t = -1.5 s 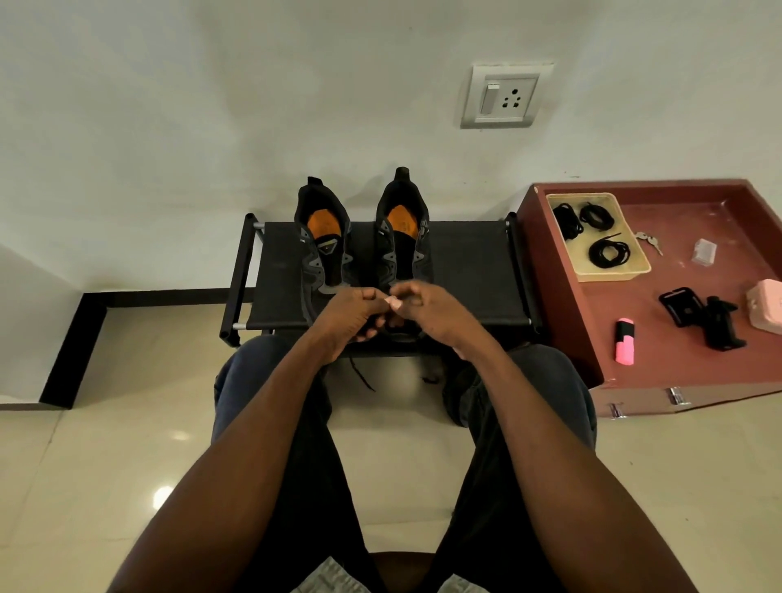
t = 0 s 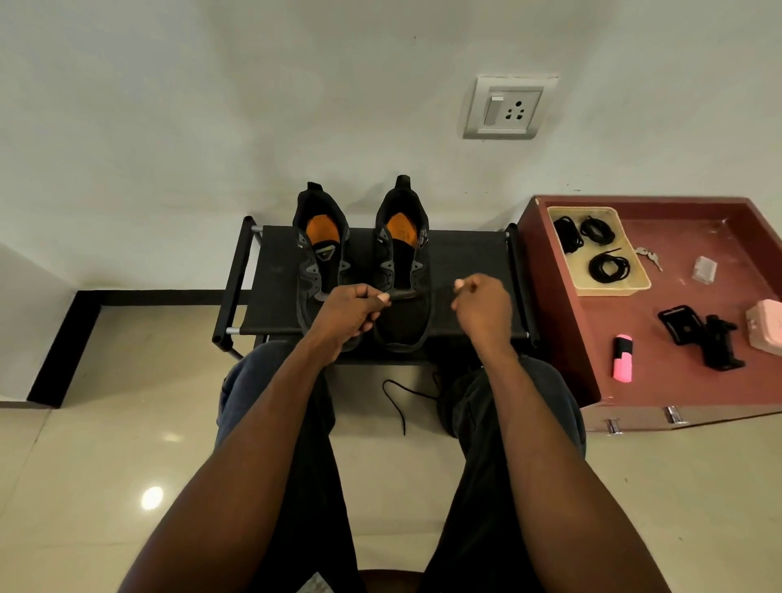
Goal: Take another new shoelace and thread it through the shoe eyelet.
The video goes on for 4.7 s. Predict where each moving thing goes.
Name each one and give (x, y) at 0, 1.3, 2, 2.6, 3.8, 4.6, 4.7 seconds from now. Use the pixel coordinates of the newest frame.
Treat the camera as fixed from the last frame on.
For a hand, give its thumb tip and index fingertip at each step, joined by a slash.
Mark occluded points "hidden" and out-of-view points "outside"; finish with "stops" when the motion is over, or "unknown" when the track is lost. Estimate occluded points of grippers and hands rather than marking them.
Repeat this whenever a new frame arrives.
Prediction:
black shoelace: (422, 295) (410, 274) (413, 290) (417, 284) (395, 353) (396, 332) (396, 334)
left hand: (386, 296)/(388, 306) (406, 269)/(410, 273) (402, 292)/(403, 274) (402, 292)/(408, 272) (385, 345)/(387, 346) (403, 299)/(393, 299) (402, 300)/(398, 302)
right hand: (465, 290)/(453, 296) (415, 276)/(411, 276) (431, 289)/(424, 287) (425, 284)/(427, 283) (413, 272)/(425, 284) stops

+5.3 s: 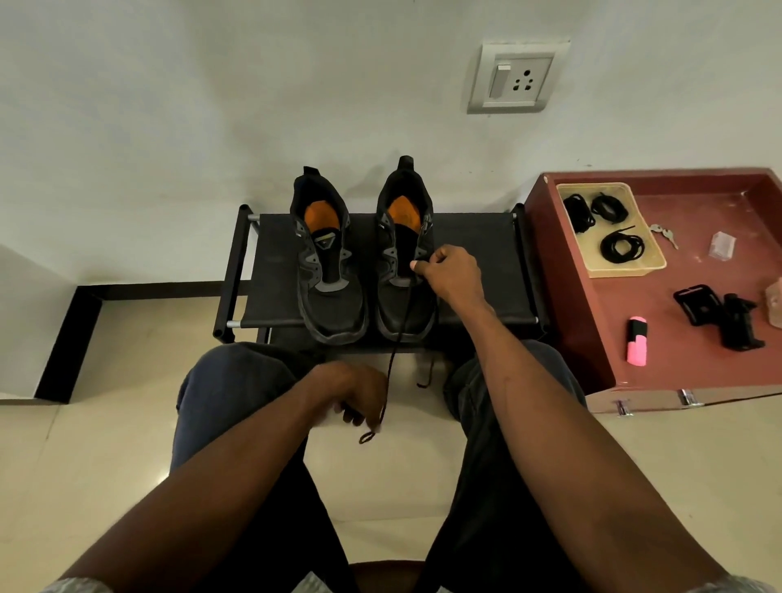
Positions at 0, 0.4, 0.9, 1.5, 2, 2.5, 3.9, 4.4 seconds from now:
black shoelace: (395, 348) (410, 305) (416, 300) (418, 275) (387, 292) (393, 273) (400, 267) (397, 277)
left hand: (375, 424)/(364, 423) (414, 301)/(392, 306) (414, 300)/(398, 301) (389, 283)/(393, 288) (392, 285)/(390, 306) (367, 267)/(373, 283) (376, 260)/(380, 278) (381, 272)/(389, 277)
right hand: (411, 261)/(430, 268) (418, 276)/(432, 281) (429, 297)/(440, 294) (454, 269)/(444, 262) (396, 290)/(383, 290) (434, 258)/(424, 241) (437, 261)/(429, 236) (418, 272)/(407, 266)

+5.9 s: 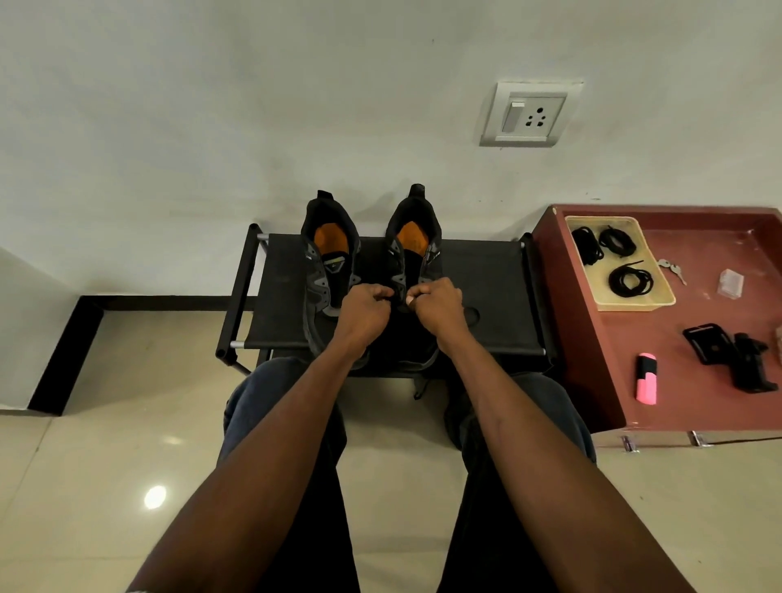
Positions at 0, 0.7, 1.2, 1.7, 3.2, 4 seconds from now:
black shoelace: (401, 297) (405, 302) (403, 298) (403, 297) (387, 287) (375, 216)
left hand: (382, 304)/(390, 292) (397, 315)/(400, 303) (399, 311)/(389, 286) (394, 296)/(401, 298) (389, 305)/(385, 288) (354, 174)/(358, 162)
right hand: (411, 303)/(400, 306) (406, 307)/(403, 309) (405, 305)/(402, 301) (422, 298)/(409, 294) (404, 318)/(412, 280) (402, 318)/(414, 278)

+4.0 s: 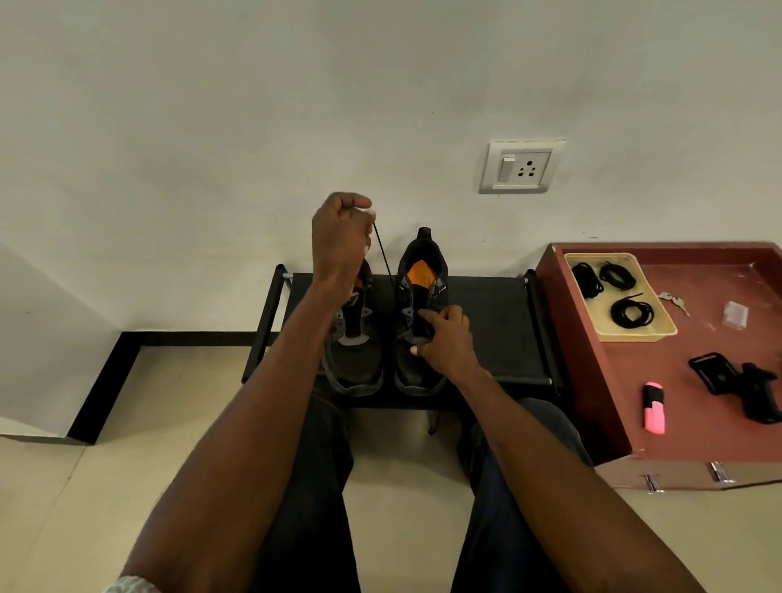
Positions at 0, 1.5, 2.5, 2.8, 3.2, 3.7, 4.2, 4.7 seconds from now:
black shoelace: (384, 254) (437, 339) (423, 342) (424, 340) (431, 319) (429, 315) (410, 328) (412, 322)
left hand: (366, 220)/(369, 210) (419, 368)/(398, 325) (410, 332)/(411, 329) (417, 344)/(418, 337) (384, 321)/(386, 318) (393, 323)/(397, 320) (405, 325)/(407, 323) (410, 318)/(409, 327)
right hand: (412, 347)/(423, 311) (442, 338)/(447, 340) (440, 339)/(435, 323) (443, 338)/(432, 321) (483, 322)/(477, 323) (460, 311)/(450, 309) (416, 328)/(410, 327) (422, 326)/(414, 319)

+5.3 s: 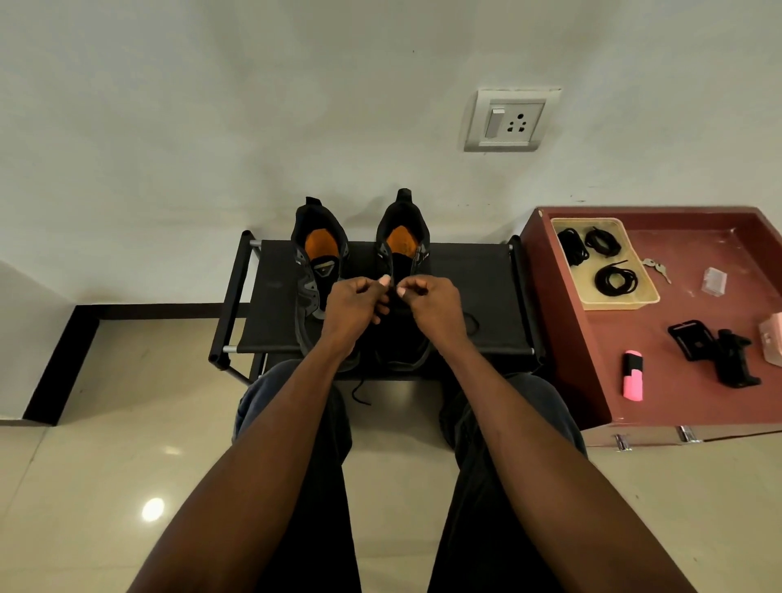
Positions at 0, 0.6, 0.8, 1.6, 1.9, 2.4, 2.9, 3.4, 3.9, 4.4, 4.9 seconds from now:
black shoelace: (395, 287) (390, 292) (388, 293) (390, 290) (379, 279) (349, 183) (374, 295) (364, 210) (366, 194) (370, 272) (398, 311)
left hand: (384, 278)/(387, 294) (370, 292)/(371, 281) (373, 295)/(376, 284) (382, 289)/(387, 289) (361, 264)/(365, 266) (304, 103)/(306, 102) (373, 305)/(368, 305) (335, 163)/(336, 145) (338, 130)/(333, 115) (343, 251)/(343, 242) (383, 323)/(367, 309)
right hand: (404, 290)/(396, 292) (397, 290)/(394, 294) (396, 290)/(395, 295) (399, 298)/(389, 294) (380, 309)/(390, 285) (388, 310)/(398, 282) (391, 312)/(398, 281) (388, 313)/(401, 278) (389, 315)/(401, 281) (403, 304)/(404, 285) (406, 306)/(406, 309)

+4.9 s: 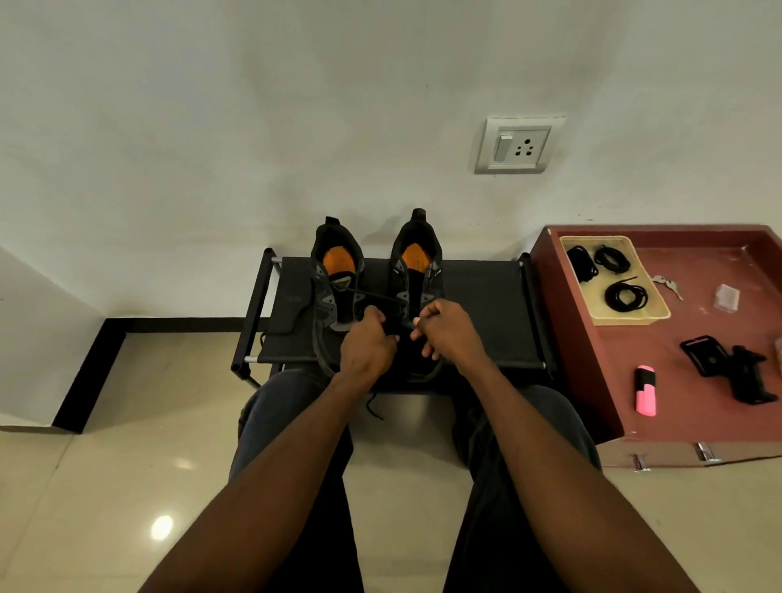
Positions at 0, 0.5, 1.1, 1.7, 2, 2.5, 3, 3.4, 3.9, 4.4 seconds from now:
black shoelace: (413, 323) (407, 329) (416, 299) (416, 300) (400, 284) (416, 299) (419, 296) (422, 295) (427, 309) (427, 312)
left hand: (398, 334)/(383, 321) (414, 342)/(399, 333) (405, 307)/(410, 297) (416, 313)/(416, 293) (346, 281)/(354, 278) (405, 308)/(403, 278) (418, 296)/(423, 290) (417, 294)/(420, 289) (411, 302)/(413, 304) (415, 305)/(418, 306)
right hand: (420, 318)/(420, 321) (411, 317)/(418, 313) (423, 289)/(419, 279) (426, 301)/(424, 296) (448, 288)/(447, 284) (426, 297)/(421, 301) (427, 293)/(425, 300) (430, 290)/(427, 302) (433, 307)/(441, 306) (429, 312)/(442, 306)

